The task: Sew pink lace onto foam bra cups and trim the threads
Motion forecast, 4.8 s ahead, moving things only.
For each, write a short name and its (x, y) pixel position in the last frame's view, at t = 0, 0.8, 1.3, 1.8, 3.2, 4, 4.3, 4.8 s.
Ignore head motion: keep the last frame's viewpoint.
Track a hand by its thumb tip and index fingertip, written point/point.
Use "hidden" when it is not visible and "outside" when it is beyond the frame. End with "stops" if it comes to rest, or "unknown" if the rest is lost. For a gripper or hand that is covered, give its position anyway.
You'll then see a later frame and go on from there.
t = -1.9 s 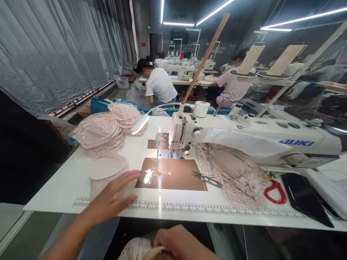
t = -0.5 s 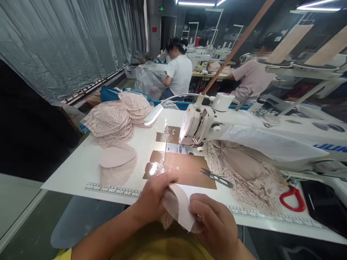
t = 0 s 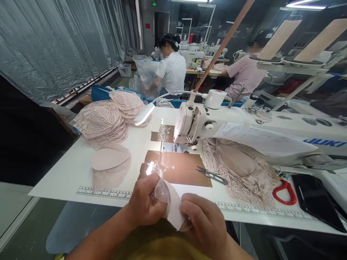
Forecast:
pink foam bra cup with lace: (171, 204) (179, 218) (177, 220) (180, 213) (173, 212) (177, 211) (187, 213) (188, 205)
left hand: (164, 192)/(155, 197) (163, 224)/(171, 184) (172, 196)/(180, 200) (175, 195)/(168, 205) (173, 201)/(172, 201) (178, 196)/(177, 199) (173, 209)/(171, 213) (179, 204)/(183, 177)
right hand: (182, 210)/(179, 214) (176, 210)/(173, 208) (178, 203)/(179, 206) (188, 196)/(180, 181) (177, 195)/(178, 200) (180, 191)/(181, 198) (195, 186)/(195, 194) (185, 190)/(188, 199)

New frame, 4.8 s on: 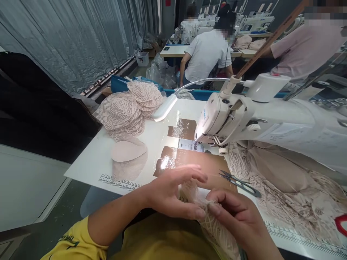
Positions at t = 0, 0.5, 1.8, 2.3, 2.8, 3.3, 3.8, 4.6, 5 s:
pink foam bra cup with lace: (211, 220) (205, 215) (179, 155) (179, 148) (180, 146) (179, 149) (179, 180) (180, 179) (186, 181)
left hand: (201, 218)/(207, 185) (205, 200)/(200, 201) (194, 158)/(192, 161) (190, 153)/(194, 150) (189, 150)/(193, 144) (181, 158)/(189, 153) (183, 158)/(185, 157) (184, 153)/(187, 151) (192, 166)/(195, 153)
right hand: (208, 201)/(210, 210) (206, 192)/(210, 203) (206, 165)/(194, 158) (205, 162)/(194, 153) (204, 163)/(193, 153) (204, 160)/(194, 155) (202, 166)/(192, 163) (205, 164)/(196, 165) (209, 163)/(197, 157)

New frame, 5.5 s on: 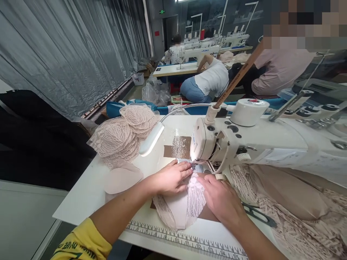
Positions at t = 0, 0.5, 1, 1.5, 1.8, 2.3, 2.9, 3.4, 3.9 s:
pink foam bra cup with lace: (182, 201) (175, 189) (175, 189) (175, 188) (175, 187) (175, 188) (173, 181) (172, 176) (171, 162)
left hand: (189, 187)/(195, 171) (188, 193)/(186, 193) (186, 192)/(186, 194) (195, 205)/(199, 200) (195, 206)/(199, 201) (189, 198)/(195, 188) (185, 191)/(196, 181) (182, 185)/(194, 176) (185, 172)/(193, 169)
right hand: (210, 185)/(197, 178) (210, 185)/(201, 180) (210, 212)/(196, 205) (212, 216)/(196, 206) (215, 208)/(199, 197) (214, 206)/(199, 198) (212, 199)/(199, 197) (210, 193)/(196, 189) (206, 182)/(193, 173)

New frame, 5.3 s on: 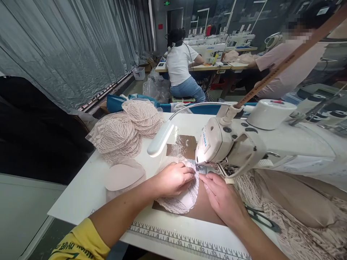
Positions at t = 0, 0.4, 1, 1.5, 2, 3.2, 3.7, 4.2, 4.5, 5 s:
pink foam bra cup with lace: (179, 188) (179, 184) (179, 173) (179, 169) (178, 168) (177, 164) stops
left hand: (191, 184)/(196, 179) (190, 183)/(197, 175) (190, 180)/(197, 176) (194, 179)/(198, 173) (192, 179)/(195, 173) (194, 185)/(198, 177) (193, 183)/(195, 180) (194, 181)/(199, 175) (194, 184)/(196, 179) (193, 179)/(187, 181)

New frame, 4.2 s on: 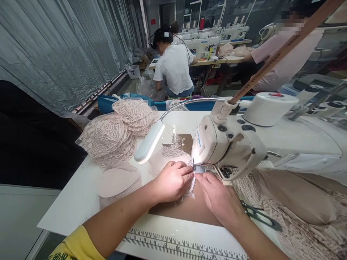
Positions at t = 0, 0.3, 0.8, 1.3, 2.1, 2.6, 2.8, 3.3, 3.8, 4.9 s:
pink foam bra cup with lace: (173, 166) (174, 164) (174, 165) (172, 164) (172, 165) (171, 162) (174, 159) (171, 155) (156, 153) (159, 151)
pink foam bra cup with lace: (119, 183) (119, 183) (119, 183) (119, 183) (119, 183) (119, 183) (119, 183) (119, 183) (119, 183) (186, 227)
left hand: (191, 182)/(196, 176) (191, 186)/(193, 180) (190, 180)/(184, 182) (188, 179)/(188, 181) (192, 185)/(192, 182) (191, 182)/(194, 177) (188, 177)/(193, 172) (185, 167)/(187, 160) (172, 158)/(174, 150) (191, 202)/(187, 185)
right hand: (207, 183)/(195, 174) (208, 183)/(197, 175) (209, 188)/(197, 181) (208, 187)/(197, 181) (205, 187)/(193, 178) (209, 188)/(195, 180) (205, 184)/(194, 176) (205, 183)/(194, 175) (204, 185)/(194, 178) (205, 198)/(200, 198)

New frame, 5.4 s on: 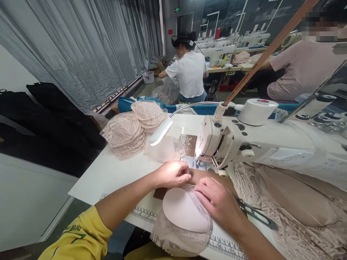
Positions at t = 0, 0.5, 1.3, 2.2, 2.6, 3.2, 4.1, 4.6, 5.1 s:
pink foam bra cup with lace: (183, 215) (188, 204) (184, 198) (183, 189) (181, 182) (181, 184) (179, 177) stops
left hand: (190, 180)/(187, 179) (185, 177)/(187, 173) (192, 183)/(196, 171) (191, 180)/(197, 166) (192, 176)/(194, 174) (195, 181)/(198, 176) (175, 168)/(166, 170) (179, 173)/(179, 172) (176, 172)/(177, 171)
right hand: (199, 189)/(198, 194) (200, 186)/(197, 190) (201, 183)/(197, 174) (204, 178)/(200, 171) (209, 177)/(201, 174) (206, 178)/(198, 172) (197, 189)/(191, 188) (208, 185)/(197, 185) (207, 182)/(197, 180)

